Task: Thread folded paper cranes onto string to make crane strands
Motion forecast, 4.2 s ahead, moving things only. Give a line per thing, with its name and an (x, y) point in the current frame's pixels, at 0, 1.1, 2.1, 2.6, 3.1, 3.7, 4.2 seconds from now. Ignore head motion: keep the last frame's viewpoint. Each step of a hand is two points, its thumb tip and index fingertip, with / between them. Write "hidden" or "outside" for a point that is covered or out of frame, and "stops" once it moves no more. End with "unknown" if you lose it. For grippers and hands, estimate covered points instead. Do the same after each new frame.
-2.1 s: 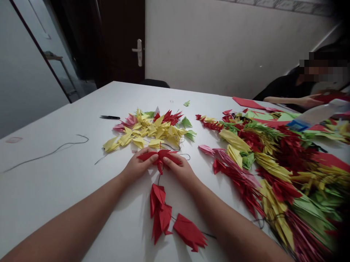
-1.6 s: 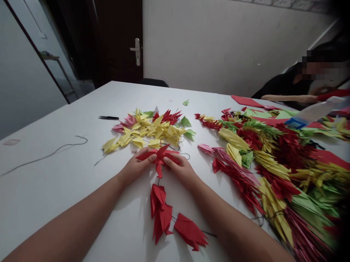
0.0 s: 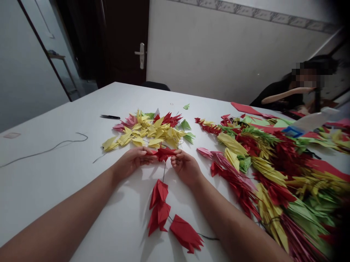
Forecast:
strand of red paper cranes: (160, 202) (163, 193) (160, 187) (158, 187) (161, 189) (167, 172) (163, 165)
left hand: (147, 153)/(150, 152) (142, 144)/(144, 144) (140, 147)/(142, 145) (136, 143)/(139, 138) (150, 163)/(148, 169) (164, 177)/(155, 168) (157, 161)/(156, 164)
right hand: (176, 156)/(176, 153) (175, 150)/(178, 151) (165, 156)/(167, 156) (164, 168)/(167, 171) (159, 179)/(159, 177) (164, 164)/(167, 165) (164, 161)/(166, 159)

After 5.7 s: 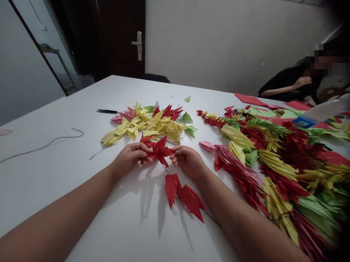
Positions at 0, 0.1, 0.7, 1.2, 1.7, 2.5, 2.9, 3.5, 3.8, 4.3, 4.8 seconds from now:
strand of red paper cranes: (162, 154) (162, 154) (165, 156) (163, 154) (166, 155) (163, 158) (161, 156) (165, 164) (165, 165) (166, 165) (165, 162)
left hand: (148, 155)/(149, 152) (146, 154)/(149, 152) (151, 156)/(157, 152) (152, 156)/(155, 148) (150, 154)/(154, 148) (154, 154)/(145, 162) (154, 156)/(143, 162) (155, 156)/(148, 163) (170, 181)/(154, 171) (163, 168)/(162, 171) (160, 160)/(159, 159)
right hand: (177, 154)/(172, 150) (177, 154)/(173, 151) (184, 151)/(176, 149) (184, 151)/(186, 150) (173, 184)/(170, 168) (167, 181)/(168, 183) (169, 175)/(169, 175) (166, 168)/(171, 170) (169, 167)/(174, 171) (170, 165)/(174, 163) (170, 166)/(173, 165)

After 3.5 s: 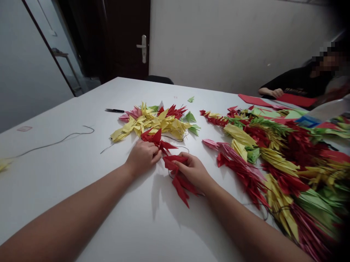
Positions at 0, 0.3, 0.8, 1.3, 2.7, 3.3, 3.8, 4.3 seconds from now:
strand of red paper cranes: (170, 158) (171, 158) (171, 158) (170, 156) (169, 154) (176, 158) (176, 155) (175, 151)
left hand: (161, 151)/(154, 158) (176, 172)/(160, 164) (169, 161)/(168, 164) (166, 154)/(165, 153) (161, 153)/(166, 148) (169, 158)/(173, 152) (169, 155)/(172, 149) (169, 155)/(172, 148)
right hand: (172, 161)/(176, 163) (174, 160)/(179, 165) (175, 158)/(179, 157) (175, 159)/(178, 159) (198, 148)/(189, 145) (188, 175)/(187, 172) (180, 181)/(182, 179) (183, 174)/(184, 177)

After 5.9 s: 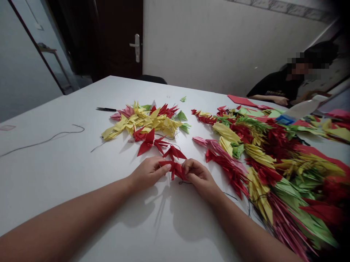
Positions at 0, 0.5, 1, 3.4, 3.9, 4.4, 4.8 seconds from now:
strand of red paper cranes: (167, 152) (168, 153) (170, 153) (184, 179) (189, 185) (144, 165) (147, 167)
left hand: (171, 165)/(165, 175) (171, 165)/(167, 171) (174, 169)/(169, 166) (160, 162)/(162, 148) (153, 159)/(156, 160) (99, 162)/(105, 165) (108, 164)/(111, 162)
right hand: (183, 174)/(187, 174) (177, 169)/(180, 172) (180, 169)/(182, 169) (268, 205)/(259, 205) (278, 219)/(265, 224) (205, 174)/(204, 183) (207, 175)/(208, 182)

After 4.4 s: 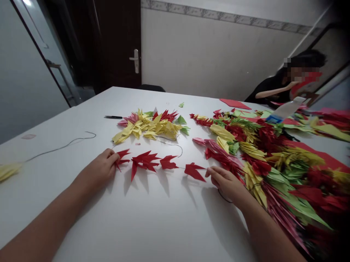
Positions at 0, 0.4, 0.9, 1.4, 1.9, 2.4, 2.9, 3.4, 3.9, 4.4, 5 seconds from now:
strand of red paper cranes: (153, 162) (156, 164) (157, 164) (154, 166) (158, 168) (158, 164) (153, 163) (150, 162) (149, 162) (151, 159) (153, 152)
left hand: (116, 161)/(119, 164) (124, 162)/(125, 161) (130, 161)/(128, 153) (131, 162)/(134, 161) (128, 160)/(130, 162) (121, 158)/(123, 162) (115, 156)/(114, 160) (107, 148)/(107, 137) (119, 159)/(115, 143) (132, 169)/(133, 152) (150, 171)/(149, 152)
right hand: (206, 166)/(206, 176) (208, 169)/(209, 175) (217, 166)/(215, 165) (158, 164)/(157, 162) (168, 163)/(165, 166) (176, 168)/(171, 161) (188, 173)/(184, 164) (197, 160)/(193, 157) (206, 154)/(201, 155) stops

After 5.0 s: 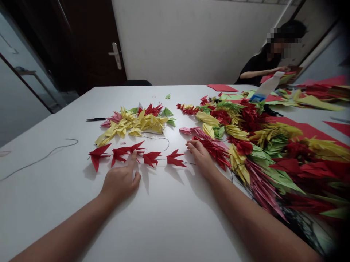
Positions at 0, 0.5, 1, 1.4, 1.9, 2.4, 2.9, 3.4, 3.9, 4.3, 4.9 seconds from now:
left hand: (136, 169)/(133, 151) (146, 165)/(144, 147) (153, 155)/(148, 141) (177, 168)/(177, 151) (173, 153)/(171, 138) unknown
right hand: (189, 143)/(187, 144) (187, 140)/(185, 143) (181, 133)/(177, 139) (184, 130)/(179, 138) (186, 129)/(181, 138) (183, 130)/(179, 139) stops

